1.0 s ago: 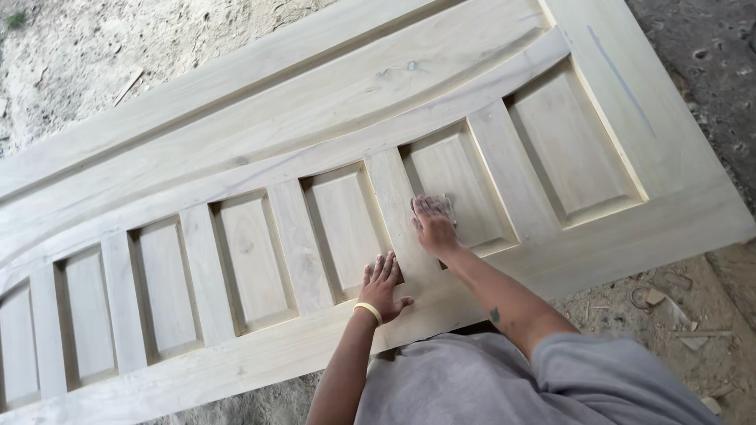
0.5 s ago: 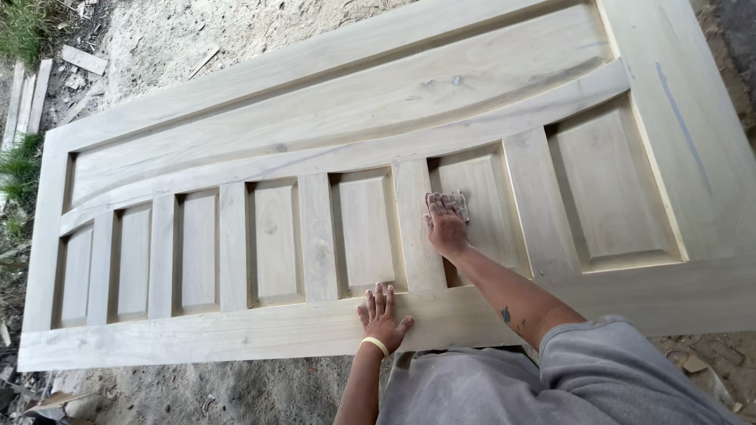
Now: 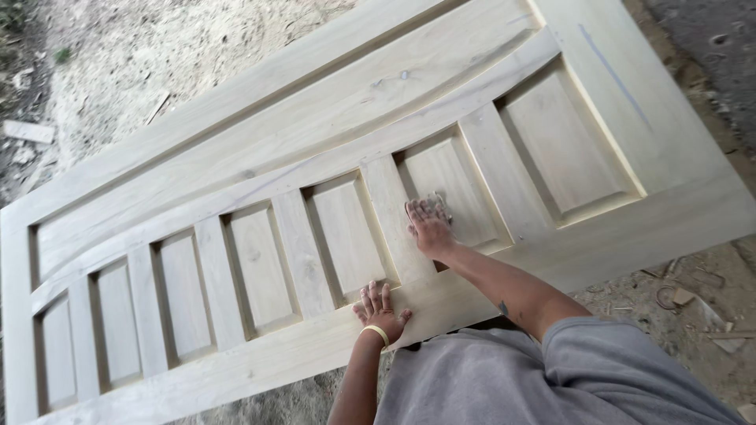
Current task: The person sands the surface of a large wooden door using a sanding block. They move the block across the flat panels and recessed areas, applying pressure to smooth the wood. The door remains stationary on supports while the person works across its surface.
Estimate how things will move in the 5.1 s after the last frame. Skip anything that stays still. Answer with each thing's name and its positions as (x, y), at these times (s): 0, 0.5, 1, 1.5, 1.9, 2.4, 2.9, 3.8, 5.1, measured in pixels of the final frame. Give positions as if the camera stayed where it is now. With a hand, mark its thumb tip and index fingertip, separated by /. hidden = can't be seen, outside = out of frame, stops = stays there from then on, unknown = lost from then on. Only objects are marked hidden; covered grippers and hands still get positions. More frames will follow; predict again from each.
small dusty sanding block: (430, 209) (496, 275) (488, 192) (515, 177) (508, 174) (540, 253) (530, 161) (491, 216) (552, 222)
left hand: (408, 314)/(383, 286) (457, 286)/(443, 255) (481, 295)/(466, 264) (478, 291)/(463, 261) (464, 295)/(451, 265) (444, 285)/(429, 258) (513, 279)/(511, 255) (488, 285)/(490, 271) (543, 284)/(532, 260)
right hand: (410, 228)/(410, 206) (475, 287)/(479, 264) (469, 207)/(471, 185) (494, 209)/(489, 184) (487, 203)/(482, 182) (526, 270)/(524, 247) (513, 178)/(513, 159) (475, 230)/(468, 219) (540, 238)/(532, 219)

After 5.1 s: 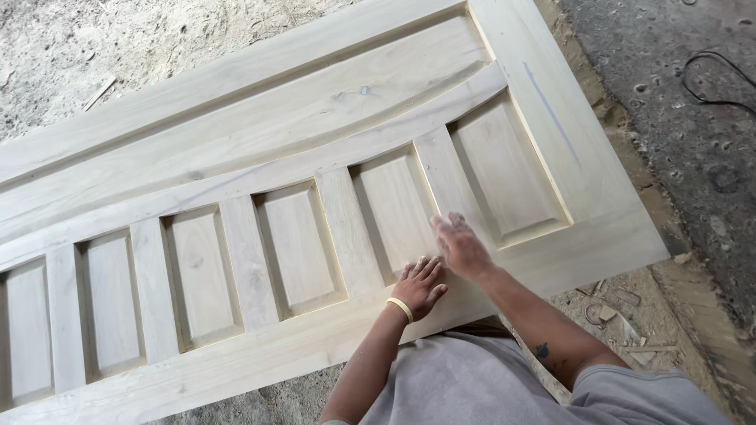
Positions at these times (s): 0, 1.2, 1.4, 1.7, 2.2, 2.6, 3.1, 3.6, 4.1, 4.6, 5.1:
small dusty sanding block: (450, 228) (485, 199) (511, 195) (479, 200) (453, 175) (483, 206) (497, 214) (483, 136) (527, 202) (533, 201) (474, 148)
left hand: (443, 287)/(437, 263) (443, 269)/(432, 257) (453, 281)/(439, 271) (458, 298)/(425, 300) (439, 304)/(410, 305) (395, 266)/(377, 260) (393, 281)/(370, 260) (413, 296)/(393, 275) (406, 281)/(387, 262) (418, 281)/(399, 261) (428, 281)/(411, 260)
right hand: (439, 243)/(433, 225) (502, 194)/(486, 189) (510, 205)/(502, 194) (462, 215)/(465, 195) (444, 195)/(441, 173) (462, 217)/(464, 216) (480, 218)/(480, 202) (466, 147)/(467, 131) (507, 215)/(505, 198) (512, 220)/(508, 198) (453, 148)/(457, 134)

